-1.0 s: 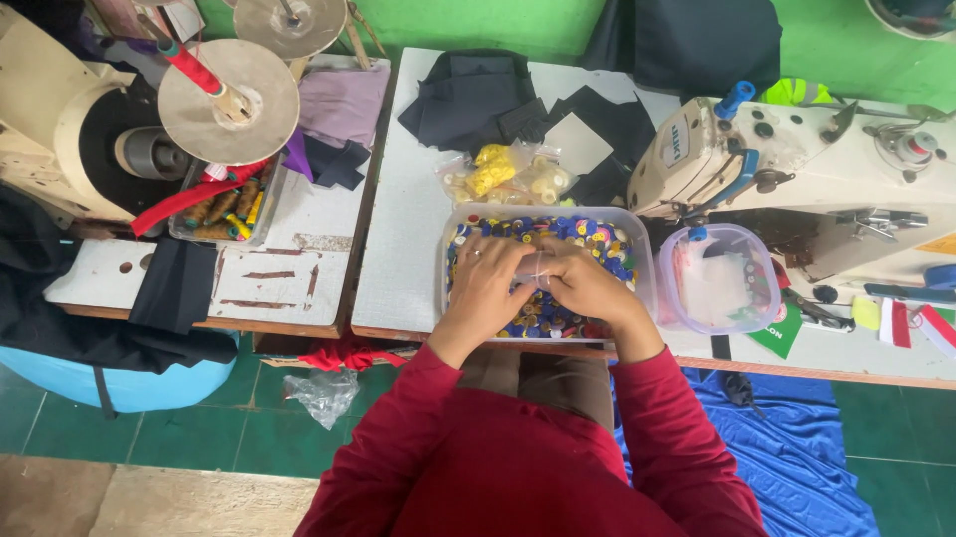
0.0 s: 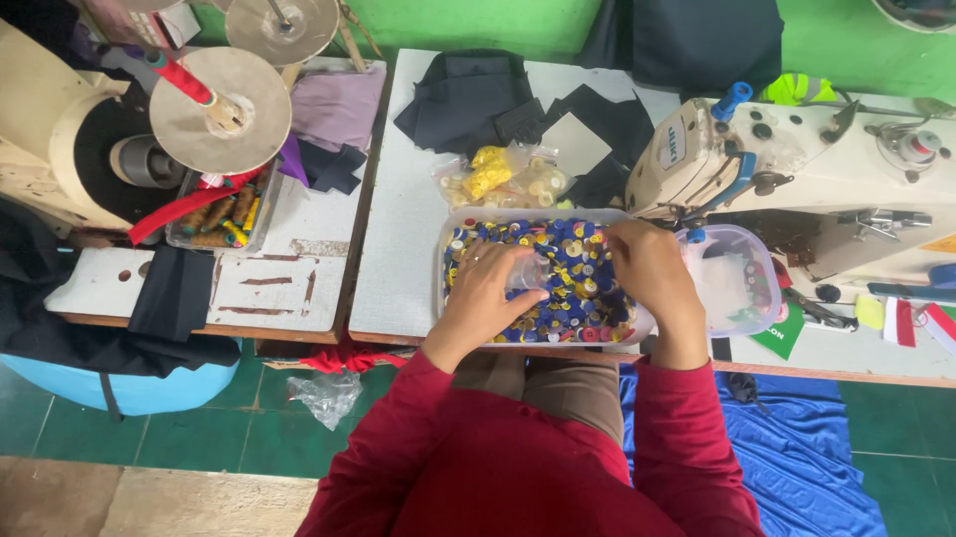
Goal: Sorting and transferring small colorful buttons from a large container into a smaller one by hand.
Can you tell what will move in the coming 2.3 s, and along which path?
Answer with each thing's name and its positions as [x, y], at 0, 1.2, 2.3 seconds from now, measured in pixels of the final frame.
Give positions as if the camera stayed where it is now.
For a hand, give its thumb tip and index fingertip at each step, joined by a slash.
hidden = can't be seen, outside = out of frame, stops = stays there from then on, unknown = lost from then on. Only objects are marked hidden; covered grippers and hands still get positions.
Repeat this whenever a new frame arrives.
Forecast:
right hand: [610, 243]/[602, 239] [627, 268]/[617, 269] [578, 252]/[580, 257]

